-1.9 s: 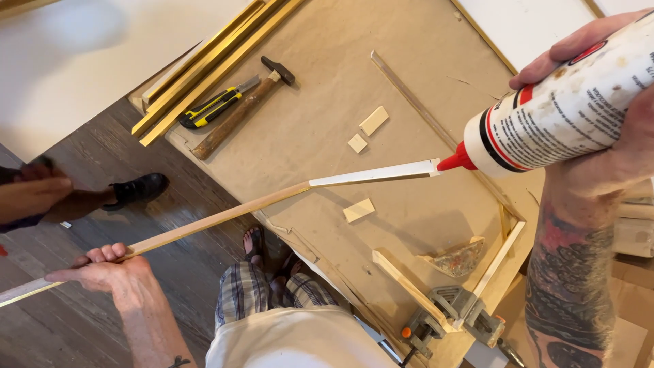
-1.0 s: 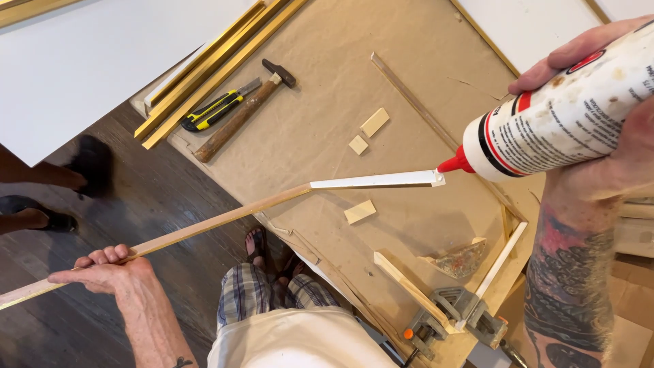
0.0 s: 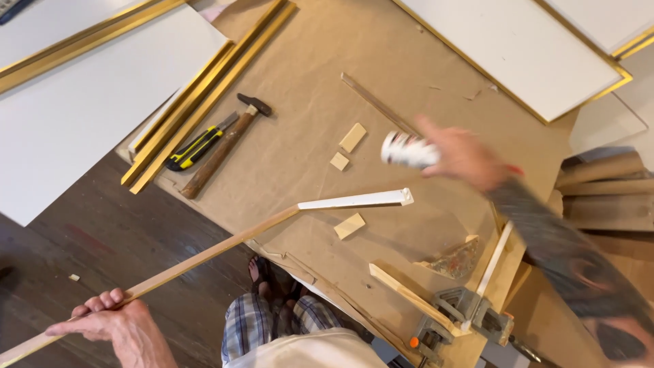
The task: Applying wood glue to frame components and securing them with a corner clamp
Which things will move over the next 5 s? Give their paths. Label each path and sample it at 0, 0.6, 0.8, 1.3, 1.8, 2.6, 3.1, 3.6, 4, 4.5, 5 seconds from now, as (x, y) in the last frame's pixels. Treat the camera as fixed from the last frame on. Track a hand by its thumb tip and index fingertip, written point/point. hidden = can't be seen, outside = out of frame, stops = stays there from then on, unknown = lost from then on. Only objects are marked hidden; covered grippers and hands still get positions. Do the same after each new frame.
white glue bottle with red nozzle: (429, 155) (418, 160) (413, 163) stops
right hand: (426, 172)/(421, 125) (398, 168)/(387, 160) (424, 219)/(415, 172) (407, 238)/(405, 172) (412, 246)/(445, 202) (409, 214)/(425, 195) (408, 201)/(418, 194) (408, 199)/(412, 194) (404, 216)/(416, 195) (405, 238)/(416, 207) (402, 249)/(414, 207)

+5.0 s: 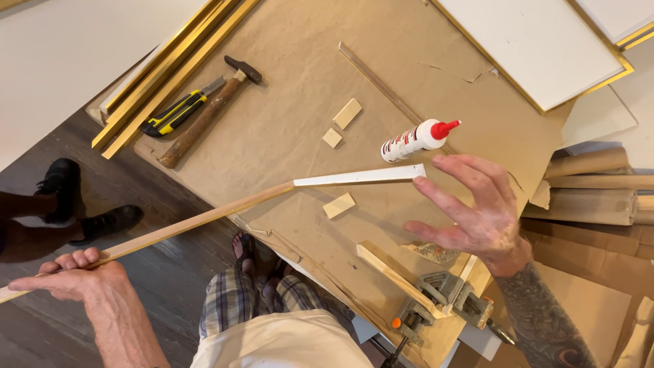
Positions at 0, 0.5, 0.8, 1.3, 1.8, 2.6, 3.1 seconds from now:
right hand: (403, 223)/(420, 179) (412, 225)/(427, 176) (413, 230)/(428, 176) (421, 236)/(433, 172) (417, 236)/(427, 170) (422, 241)/(422, 168) (452, 245)/(465, 173)

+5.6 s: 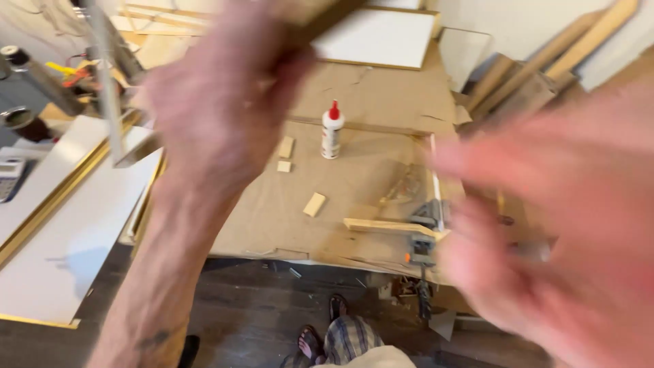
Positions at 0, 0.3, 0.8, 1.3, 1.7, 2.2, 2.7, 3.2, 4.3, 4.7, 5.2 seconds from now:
L-shaped wooden frame half: (250, 66) (339, 160) (342, 202) (333, 214) (330, 218) (329, 220) (333, 218) (333, 218) (329, 217) (326, 222) (336, 219)
short mitered pine strip: (392, 226) (392, 226) (392, 226) (392, 226) (392, 226) (392, 226) (392, 226) (392, 226) (392, 226) (398, 224) (416, 227)
left hand: (274, 45)/(257, 29) (399, 147)/(406, 146) (382, 200)/(388, 200) (378, 213)/(380, 211) (374, 217)/(374, 212) (376, 221)/(370, 218) (336, 211)/(337, 208) (323, 206)/(324, 192) (337, 196)/(334, 183) (372, 232)/(382, 218) (396, 227)/(409, 222)
right hand: (450, 115)/(489, 100) (440, 155)/(432, 115) (418, 204)/(416, 176) (402, 203)/(399, 181) (399, 211)/(393, 189) (398, 210)/(391, 195) (423, 235)/(423, 220) (407, 250)/(407, 233) (381, 226)/(379, 204) (435, 241)/(441, 225) (466, 234)/(471, 219)

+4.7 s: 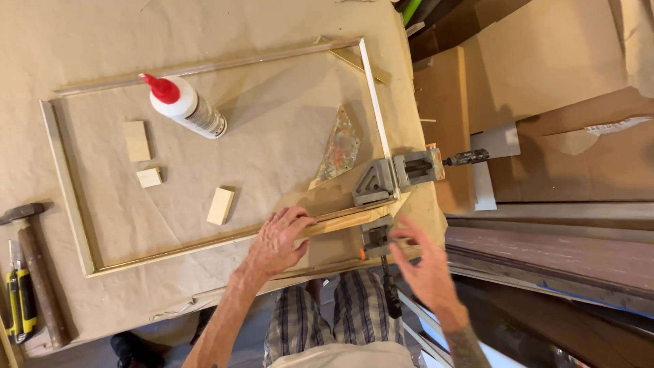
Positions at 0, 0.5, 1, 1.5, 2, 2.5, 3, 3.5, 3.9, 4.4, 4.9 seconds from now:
L-shaped wooden frame half: (376, 102) (376, 102) (376, 102) (376, 96) (374, 89) (373, 88) (374, 89) (377, 98) stops
paint-stained triangular plate: (339, 149) (339, 149) (339, 149) (339, 149) (341, 139) (377, 168) (377, 175) stops
short mitered pine strip: (337, 222) (365, 214) (365, 215) (364, 216) (362, 219) (362, 219) (362, 219) (363, 218) (360, 216) stops
left hand: (307, 241)/(314, 219) (336, 230)/(351, 218) (357, 228)/(365, 210) (353, 223)/(366, 209) (338, 153)/(326, 130) (377, 178)/(368, 151) (375, 188)/(369, 161) (375, 218)/(383, 209) (381, 217)/(387, 213) (380, 217)/(385, 216) (380, 216)/(384, 216)
right hand: (389, 247)/(393, 217) (427, 209)/(431, 183) (405, 153)/(410, 125) (387, 138)/(397, 102) (386, 131)/(393, 106) (388, 132)/(394, 108) (388, 133)/(393, 109) (434, 190)/(432, 184) (381, 299)/(394, 290) (389, 286)/(376, 291) (393, 294)/(374, 297)

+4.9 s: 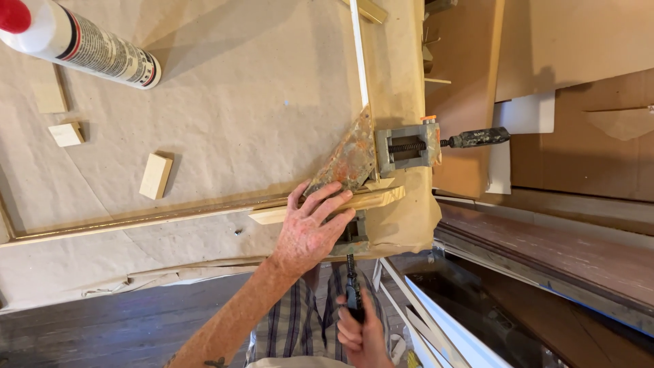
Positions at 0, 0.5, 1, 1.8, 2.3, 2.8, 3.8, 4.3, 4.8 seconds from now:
left hand: (348, 214)/(352, 216) (348, 214)/(352, 215) (348, 214)/(352, 215) (348, 216)/(353, 214) (347, 219)/(352, 218) (354, 230)/(356, 211) outside outside outside
right hand: (365, 296)/(343, 296) (365, 292)/(339, 298) (358, 295)/(348, 291) (362, 281)/(340, 286) (334, 281)/(358, 298) (402, 302)/(381, 293) outside outside outside

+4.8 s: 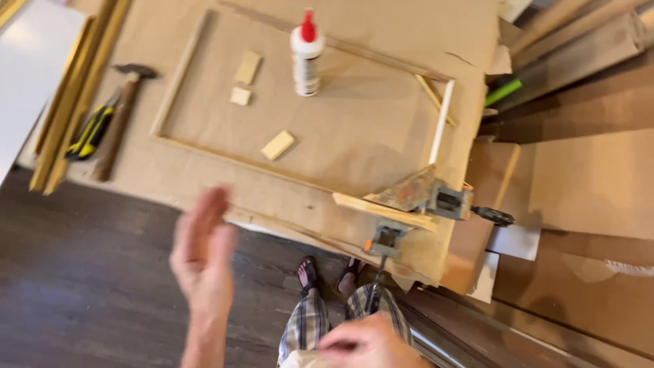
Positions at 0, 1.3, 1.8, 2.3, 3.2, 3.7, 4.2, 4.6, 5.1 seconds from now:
gray corner clamp with black handles: (421, 210) (421, 210) (421, 210) (421, 210) (411, 217) (404, 223) (405, 223) (410, 218) (415, 216)
left hand: (232, 230)/(209, 198) (424, 205)/(435, 195) (420, 229)/(433, 204) (414, 231)/(428, 205) (415, 231)/(425, 210) (418, 228)/(426, 209) (416, 232)/(425, 209) (425, 220)/(431, 205) (420, 224)/(427, 207)
right hand: (321, 364)/(313, 342) (463, 74)/(460, 71) unknown

